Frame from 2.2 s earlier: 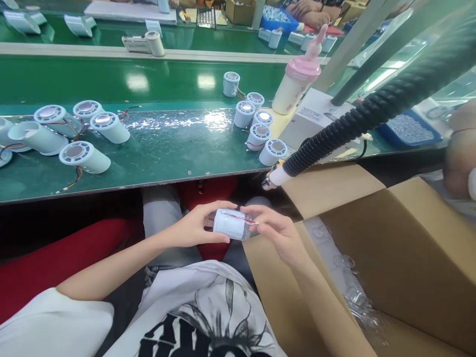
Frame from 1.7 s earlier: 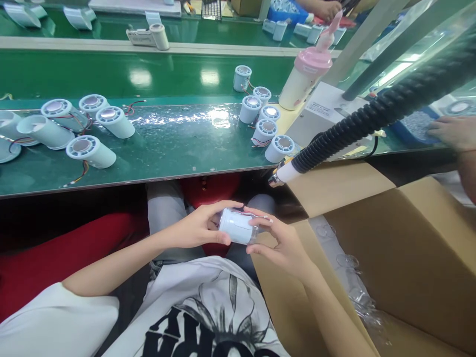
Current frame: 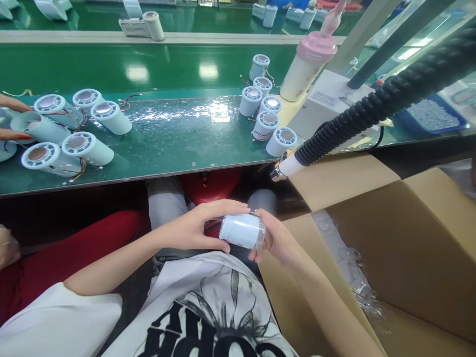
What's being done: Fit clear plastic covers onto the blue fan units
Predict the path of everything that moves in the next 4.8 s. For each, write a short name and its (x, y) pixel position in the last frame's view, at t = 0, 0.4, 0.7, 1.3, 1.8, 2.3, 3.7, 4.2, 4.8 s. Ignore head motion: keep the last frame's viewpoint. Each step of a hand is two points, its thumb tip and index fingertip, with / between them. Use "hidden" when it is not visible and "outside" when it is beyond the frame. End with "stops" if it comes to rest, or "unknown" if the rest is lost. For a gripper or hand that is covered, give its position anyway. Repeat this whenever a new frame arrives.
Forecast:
light blue fan unit: (240, 231) (239, 230) (238, 225) (239, 226) (253, 194) (251, 186) (223, 57) stops
light blue fan unit: (112, 117) (112, 117) (112, 117) (112, 117) (112, 117) (112, 117) hidden (101, 122) (211, 215)
clear plastic cover: (248, 232) (248, 232) (246, 227) (245, 227) (260, 199) (256, 189) (224, 60) stops
left hand: (229, 254)/(251, 212) (228, 251)/(250, 212) (232, 243)/(243, 206) (226, 249)/(245, 202) (248, 207)/(267, 168) (249, 195)/(268, 169) unknown
right hand: (260, 211)/(249, 222) (256, 210)/(240, 240) (256, 216)/(248, 223) (243, 252)/(256, 208) (256, 212)/(274, 193) (257, 203)/(266, 184) unknown

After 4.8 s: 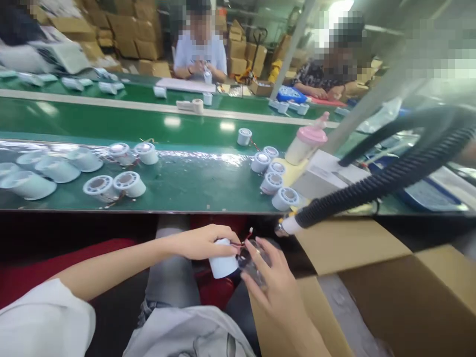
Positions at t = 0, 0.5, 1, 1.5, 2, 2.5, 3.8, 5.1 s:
light blue fan unit: (222, 259) (235, 264) (249, 272) (252, 270) (254, 275) (254, 277) (252, 279) hidden
clear plastic cover: (254, 262) (255, 265) (264, 281) (262, 274) (263, 278) (262, 280) (260, 282) hidden
left hand: (240, 253)/(239, 254) (246, 265)/(248, 263) (246, 298)/(259, 260) (248, 292)/(256, 251) (242, 304)/(263, 256) (241, 305)/(264, 259) (239, 300)/(259, 263) unknown
right hand: (251, 271)/(247, 244) (252, 275)/(246, 273) (263, 269)/(273, 289) (258, 297)/(260, 271) (262, 304)/(266, 267) (267, 289)/(266, 266) (266, 260)/(250, 303) (431, 351)/(427, 350)

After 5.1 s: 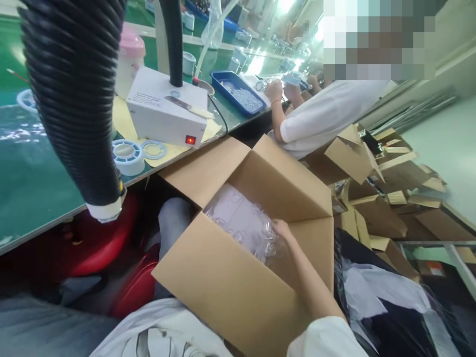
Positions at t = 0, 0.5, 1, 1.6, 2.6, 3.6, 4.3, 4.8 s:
light blue fan unit: (39, 129) (39, 129) outside outside (44, 336) (58, 350) outside outside
clear plastic cover: (271, 232) hidden hidden (75, 305) (100, 313) (78, 338) outside outside

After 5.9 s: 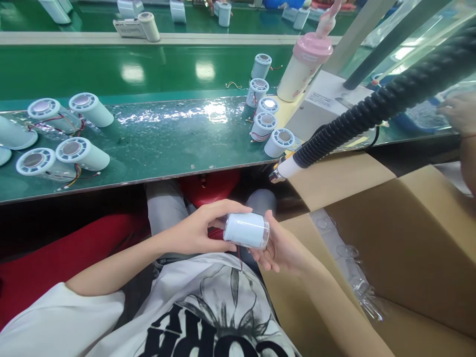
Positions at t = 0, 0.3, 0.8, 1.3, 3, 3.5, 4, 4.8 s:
light blue fan unit: (245, 230) (243, 224) (243, 234) (246, 234) (220, 45) stops
light blue fan unit: (263, 126) (263, 126) (263, 126) (263, 126) (270, 114) (210, 122) (220, 151) (239, 210)
clear plastic cover: (252, 231) (249, 225) (250, 235) (252, 235) (220, 49) stops
clear plastic cover: hidden hidden hidden hidden hidden hidden (242, 197) (249, 212)
left hand: (236, 251)/(252, 210) (236, 246)/(247, 204) (231, 258)/(248, 211) (233, 259)/(247, 206) (280, 126)/(257, 122) (233, 131)/(219, 124) unknown
right hand: (260, 208)/(250, 246) (260, 234)/(263, 209) (260, 246)/(267, 224) (253, 255)/(254, 216) unknown

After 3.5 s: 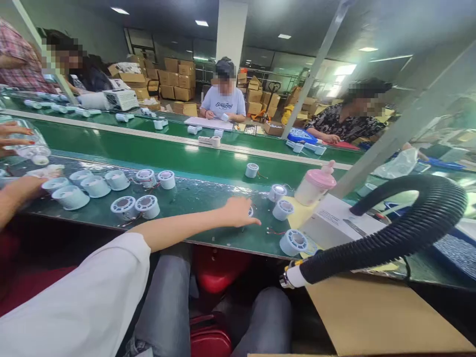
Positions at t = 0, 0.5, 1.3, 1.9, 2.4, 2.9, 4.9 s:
light blue fan unit: (244, 212) (246, 237) (252, 302) (251, 308) (252, 313) (253, 318) (255, 297)
clear plastic cover: hidden (258, 289) (262, 306) (258, 309) (259, 314) (260, 319) (260, 303)

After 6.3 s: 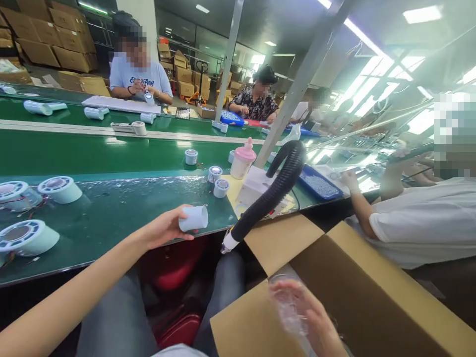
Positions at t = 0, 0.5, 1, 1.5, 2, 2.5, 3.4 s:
light blue fan unit: (193, 218) (173, 298) (188, 298) (186, 300) (206, 278) (219, 255) (190, 310)
clear plastic cover: (289, 300) (203, 294) (201, 299) (196, 300) (212, 282) (225, 260) (198, 310)
left hand: (195, 215)/(201, 215) (182, 292)/(187, 287) (186, 330)/(201, 277) (181, 325)/(197, 271) (203, 293)/(210, 254) (219, 259)/(222, 241) (174, 353)/(200, 283)
right hand: (305, 302)/(279, 285) (196, 310)/(190, 304) (211, 280)/(216, 303) (201, 324)/(198, 295) (210, 304)/(219, 277) (220, 277)/(231, 257) (202, 335)/(205, 292)

